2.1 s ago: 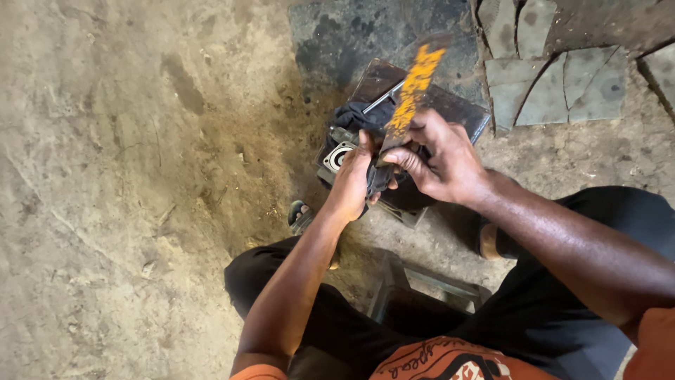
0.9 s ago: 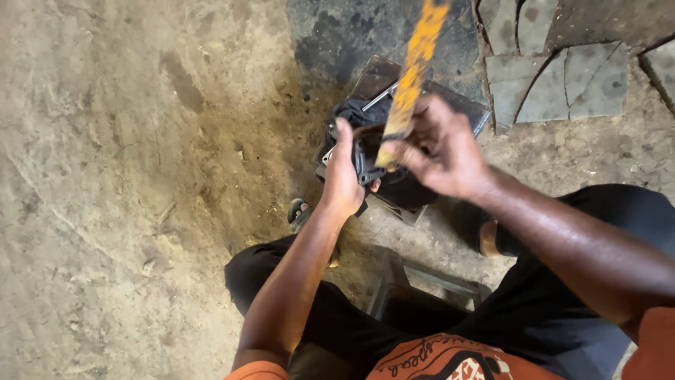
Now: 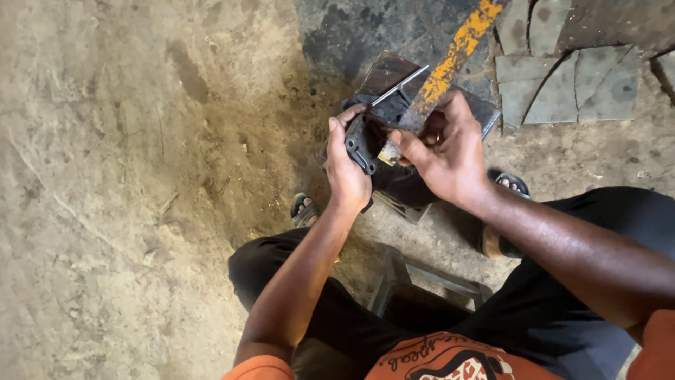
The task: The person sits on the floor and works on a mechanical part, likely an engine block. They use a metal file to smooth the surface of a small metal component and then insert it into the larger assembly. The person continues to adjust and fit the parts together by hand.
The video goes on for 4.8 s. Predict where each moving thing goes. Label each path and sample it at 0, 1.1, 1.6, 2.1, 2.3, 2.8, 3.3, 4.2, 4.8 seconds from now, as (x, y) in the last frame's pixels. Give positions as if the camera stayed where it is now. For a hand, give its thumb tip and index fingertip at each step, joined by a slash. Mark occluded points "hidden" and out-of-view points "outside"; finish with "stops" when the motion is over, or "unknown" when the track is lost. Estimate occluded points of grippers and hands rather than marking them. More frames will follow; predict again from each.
flat metal blade with worn yellow paint: (441, 78) (428, 90) (448, 63) (456, 68) (437, 72) (438, 74) (441, 66) stops
square metal cover with four holes: (361, 145) (359, 141) (368, 145) (367, 142) (367, 146) (365, 144) (369, 150) (382, 155) (380, 156)
left hand: (328, 121)/(363, 106) (336, 126)/(363, 106) (339, 117)/(376, 114) (335, 117)/(374, 111) (339, 112)/(378, 110) (333, 117)/(371, 114) (345, 122)/(379, 120) (371, 136)/(392, 127) (364, 134)/(387, 123)
right hand: (400, 135)/(421, 106) (391, 140)/(407, 113) (417, 111)/(434, 82) (412, 117)/(433, 94) (402, 125)/(417, 99) (403, 124)/(419, 97) (416, 119)/(428, 98) (415, 112)/(431, 87) (415, 113)/(429, 90)

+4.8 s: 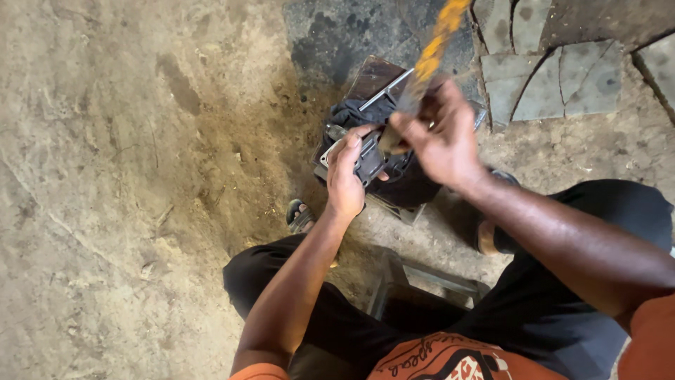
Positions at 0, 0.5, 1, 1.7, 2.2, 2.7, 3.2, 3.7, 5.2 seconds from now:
flat metal blade with worn yellow paint: (426, 68) (424, 67) (422, 67) (290, 315) outside outside outside (654, 282) (446, 109)
square metal cover with four holes: (369, 160) (370, 162) (371, 163) (347, 154) (350, 161) (292, 158) (343, 149) (381, 162) (346, 161)
left hand: (351, 139)/(375, 127) (344, 134)/(374, 130) (347, 134)/(383, 131) (323, 128)/(359, 129) (326, 132)/(361, 135) (256, 133)/(298, 132) (309, 122)/(353, 117) (353, 132)/(398, 136) (368, 177)/(340, 145)
right hand: (400, 117)/(413, 94) (392, 120)/(409, 89) (393, 125)/(410, 95) (411, 198)/(396, 186) outside outside outside (480, 299)/(390, 243) (474, 131)/(480, 109)

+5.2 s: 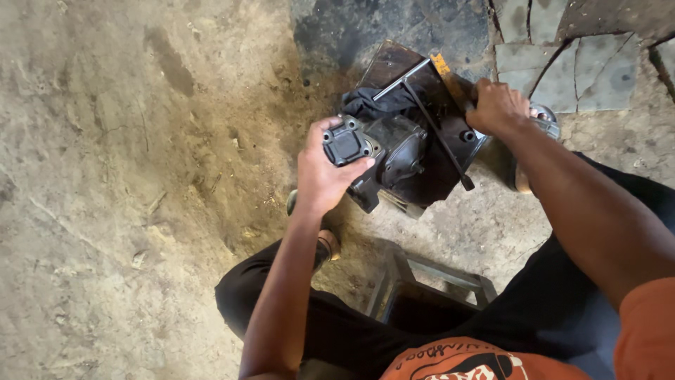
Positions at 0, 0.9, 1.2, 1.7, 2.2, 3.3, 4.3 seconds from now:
flat metal blade with worn yellow paint: (455, 91) (432, 94) (426, 101) stops
left hand: (370, 162)/(340, 126) (366, 153)/(345, 140) (366, 162)/(342, 134) (361, 168)/(342, 133) (360, 166)/(346, 138) (357, 164)/(338, 140) (358, 166)/(338, 135)
right hand: (475, 116)/(482, 93) (449, 109)/(460, 87) (450, 109)/(453, 94) (452, 115)/(440, 102) (454, 102)/(450, 97) (371, 146)/(367, 136) (362, 147)/(370, 133)

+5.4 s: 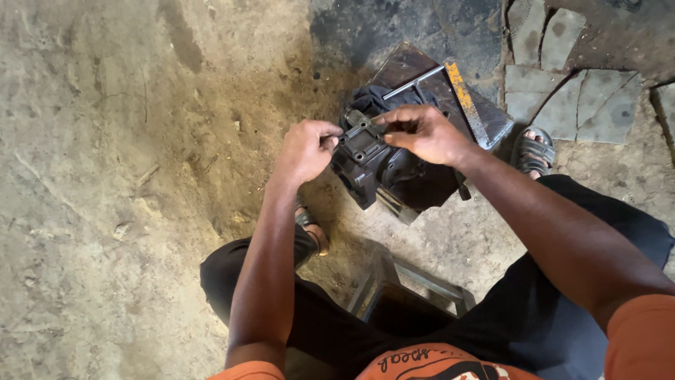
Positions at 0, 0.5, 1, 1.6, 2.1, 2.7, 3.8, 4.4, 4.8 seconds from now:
right hand: (385, 143)/(378, 128) (384, 144)/(381, 132) (385, 144)/(383, 133) (385, 142)/(377, 132) (384, 145)/(379, 133) (385, 141)/(379, 133) (385, 141)/(382, 133) (385, 142)/(381, 134) (400, 123)/(400, 115)

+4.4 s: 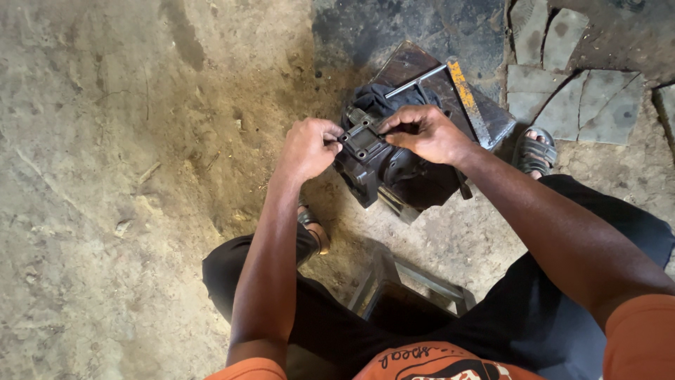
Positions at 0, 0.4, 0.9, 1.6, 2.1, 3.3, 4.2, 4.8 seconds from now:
left hand: (337, 147)/(342, 133) (337, 147)/(339, 133) (339, 141)/(340, 131) (337, 138)/(339, 131) (342, 120)/(345, 113) (351, 130)/(352, 118) (353, 128)/(351, 122) (342, 135)/(347, 126)
right hand: (387, 141)/(383, 133) (402, 122)/(402, 114) (448, 114)/(449, 107) (451, 130)/(459, 120) (437, 100)/(440, 93) (393, 137)/(389, 112) (391, 140)/(387, 116) (395, 142)/(392, 118)

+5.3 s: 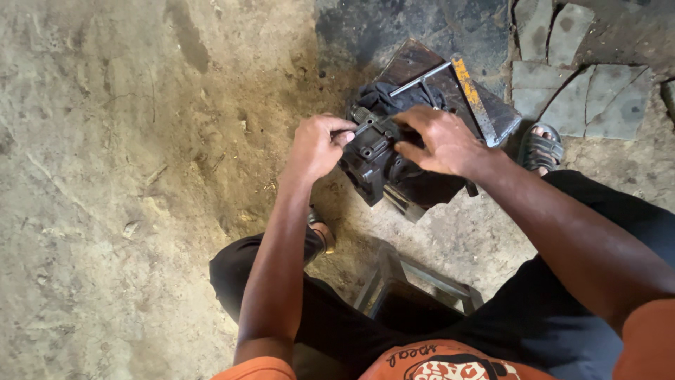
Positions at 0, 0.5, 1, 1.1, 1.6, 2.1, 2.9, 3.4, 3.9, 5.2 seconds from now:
left hand: (350, 136)/(355, 125) (352, 138)/(339, 131) (349, 133)/(340, 126) (357, 133)/(340, 125) (338, 132)/(355, 115) (352, 134)/(349, 128) (351, 135)/(354, 125) (351, 138)/(350, 128) stops
right hand: (400, 147)/(399, 119) (408, 155)/(409, 122) (408, 159)/(409, 126) stops

